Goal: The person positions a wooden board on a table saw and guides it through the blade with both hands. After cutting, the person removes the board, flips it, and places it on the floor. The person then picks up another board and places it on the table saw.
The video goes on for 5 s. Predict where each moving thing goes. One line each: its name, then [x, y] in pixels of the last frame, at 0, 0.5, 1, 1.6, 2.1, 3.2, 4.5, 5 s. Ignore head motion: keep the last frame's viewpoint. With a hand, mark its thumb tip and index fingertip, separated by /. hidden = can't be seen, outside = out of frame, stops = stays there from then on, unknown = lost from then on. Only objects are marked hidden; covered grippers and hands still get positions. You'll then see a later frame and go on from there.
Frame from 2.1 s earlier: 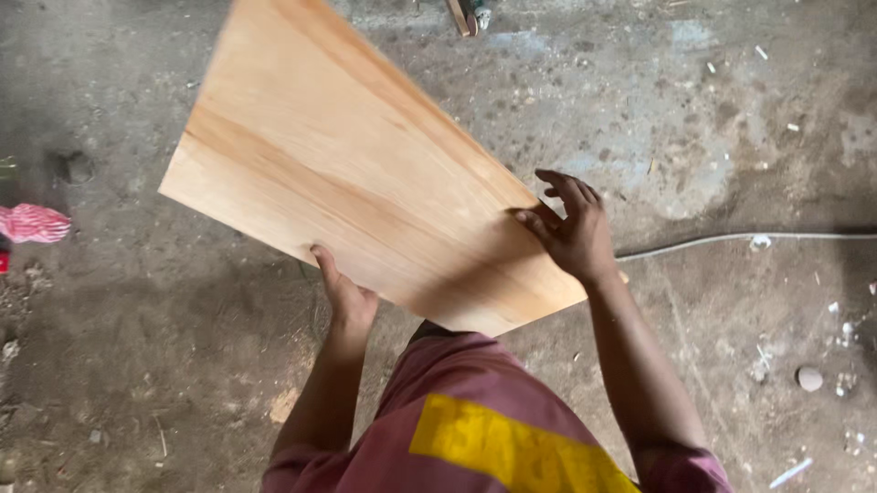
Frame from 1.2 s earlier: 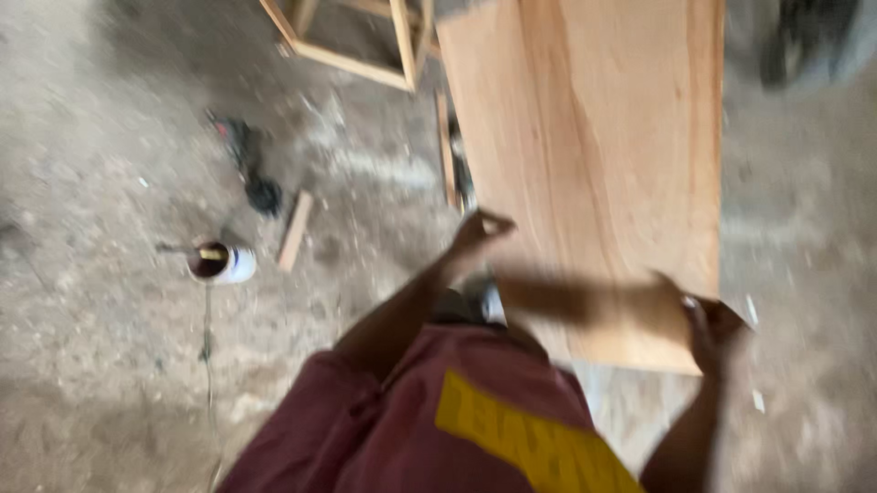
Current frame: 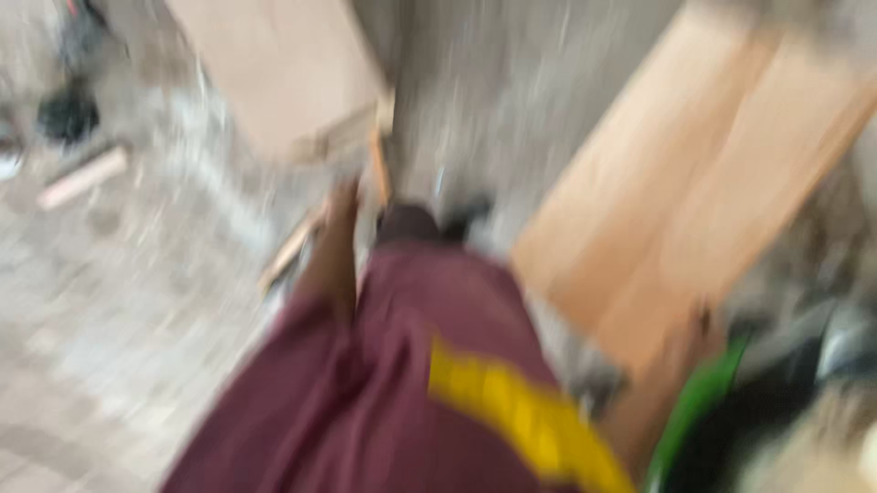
light wooden board with orange stripe: [692, 192] outside outside outside outside outside outside outside
plywood board with dark wavy grain: [281, 66] [281, 66] [281, 66] [234, 37] [245, 25] [387, 249] [369, 229] [400, 227]
left hand: [368, 176]/[359, 198] [324, 100]/[336, 132] outside/[101, 27] outside outside [252, 193]/[277, 226] [260, 158]/[274, 189] [296, 126]/[310, 163]
right hand: [695, 301]/[689, 319] outside outside outside outside outside outside outside

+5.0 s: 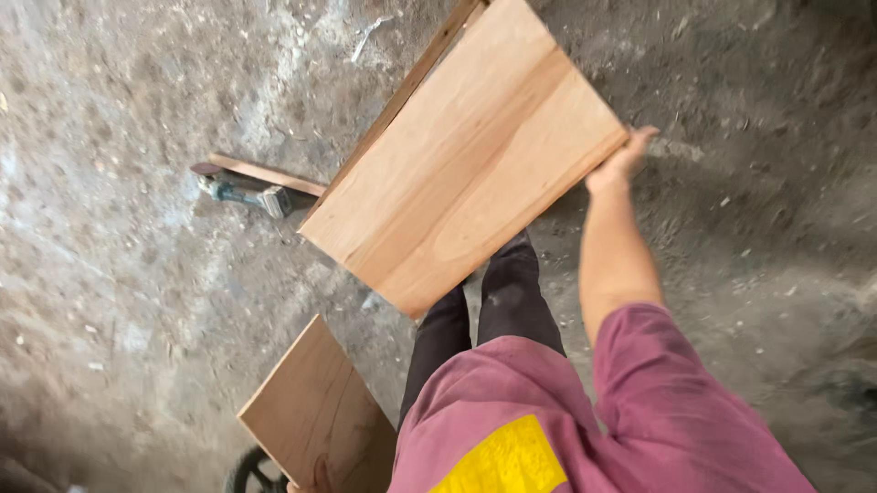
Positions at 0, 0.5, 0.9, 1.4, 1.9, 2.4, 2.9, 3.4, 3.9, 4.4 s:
light wooden board with orange stripe: [463, 162] [440, 164] [427, 164] [434, 147] [448, 132] [446, 135] [444, 140] [428, 154] [430, 167] [367, 126]
plywood board with dark wavy grain: [322, 411] [319, 399] [311, 416] [355, 357] [353, 290] [352, 286] [349, 290] [337, 299] [329, 312] [208, 433]
left hand: [319, 440]/[297, 458] [343, 434]/[326, 469] [337, 447]/[321, 486] [360, 373]/[344, 403] [358, 295]/[344, 310] [359, 290]/[345, 305] [363, 299]/[346, 319] [356, 305]/[336, 326] [338, 326]/[319, 348] [223, 469]/outside
right hand: [652, 129]/[618, 119] [609, 115]/[595, 117] [553, 88]/[561, 75] [547, 68]/[553, 48] [544, 50]/[560, 13] [546, 40]/[560, 7] [606, 65]/[641, 71] [594, 78]/[619, 71] [580, 77]/[621, 28] [407, 150]/[406, 99]

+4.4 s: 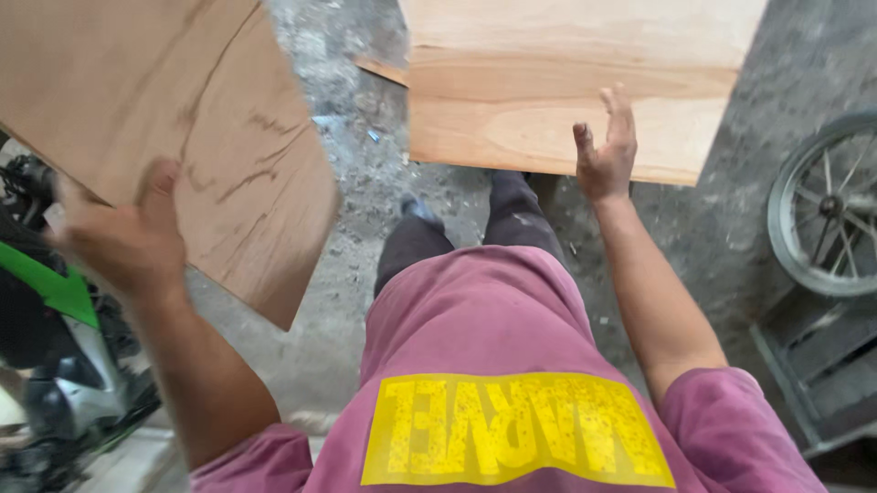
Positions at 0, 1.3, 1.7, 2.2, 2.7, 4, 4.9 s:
light wooden board with orange stripe: [569, 75] [547, 99] [499, 101] [499, 112] [509, 126] [622, 109] [622, 109]
plywood board with dark wavy grain: [185, 130] [758, 350] [714, 245] [700, 195] [696, 193] [876, 238] [507, 86]
left hand: [180, 179]/[96, 169] [471, 187]/[449, 161] [402, 126]/[359, 115] [382, 103]/[373, 112] [387, 117]/[382, 110] [432, 172]/[420, 193] [346, 48]/[318, 56]
right hand: [576, 128]/[606, 94] [757, 404]/[764, 404] [730, 243]/[741, 246] [709, 178]/[721, 180] [707, 181]/[720, 189] outside [585, 179]/[588, 161]

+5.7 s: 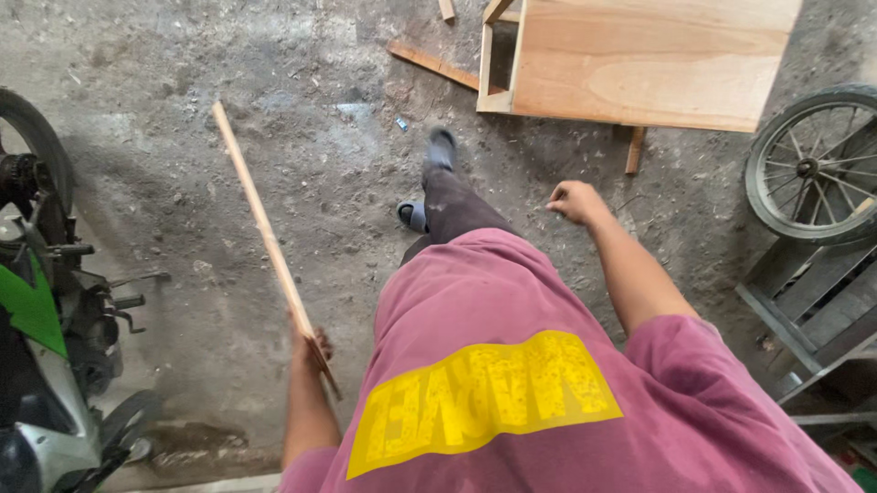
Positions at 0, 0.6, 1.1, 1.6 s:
plywood board with dark wavy grain: [274, 249] [156, 102] outside outside
left hand: [304, 298]/[320, 320] [262, 180]/[259, 219] outside outside
right hand: [546, 206]/[553, 199] [453, 122]/[459, 117] outside outside

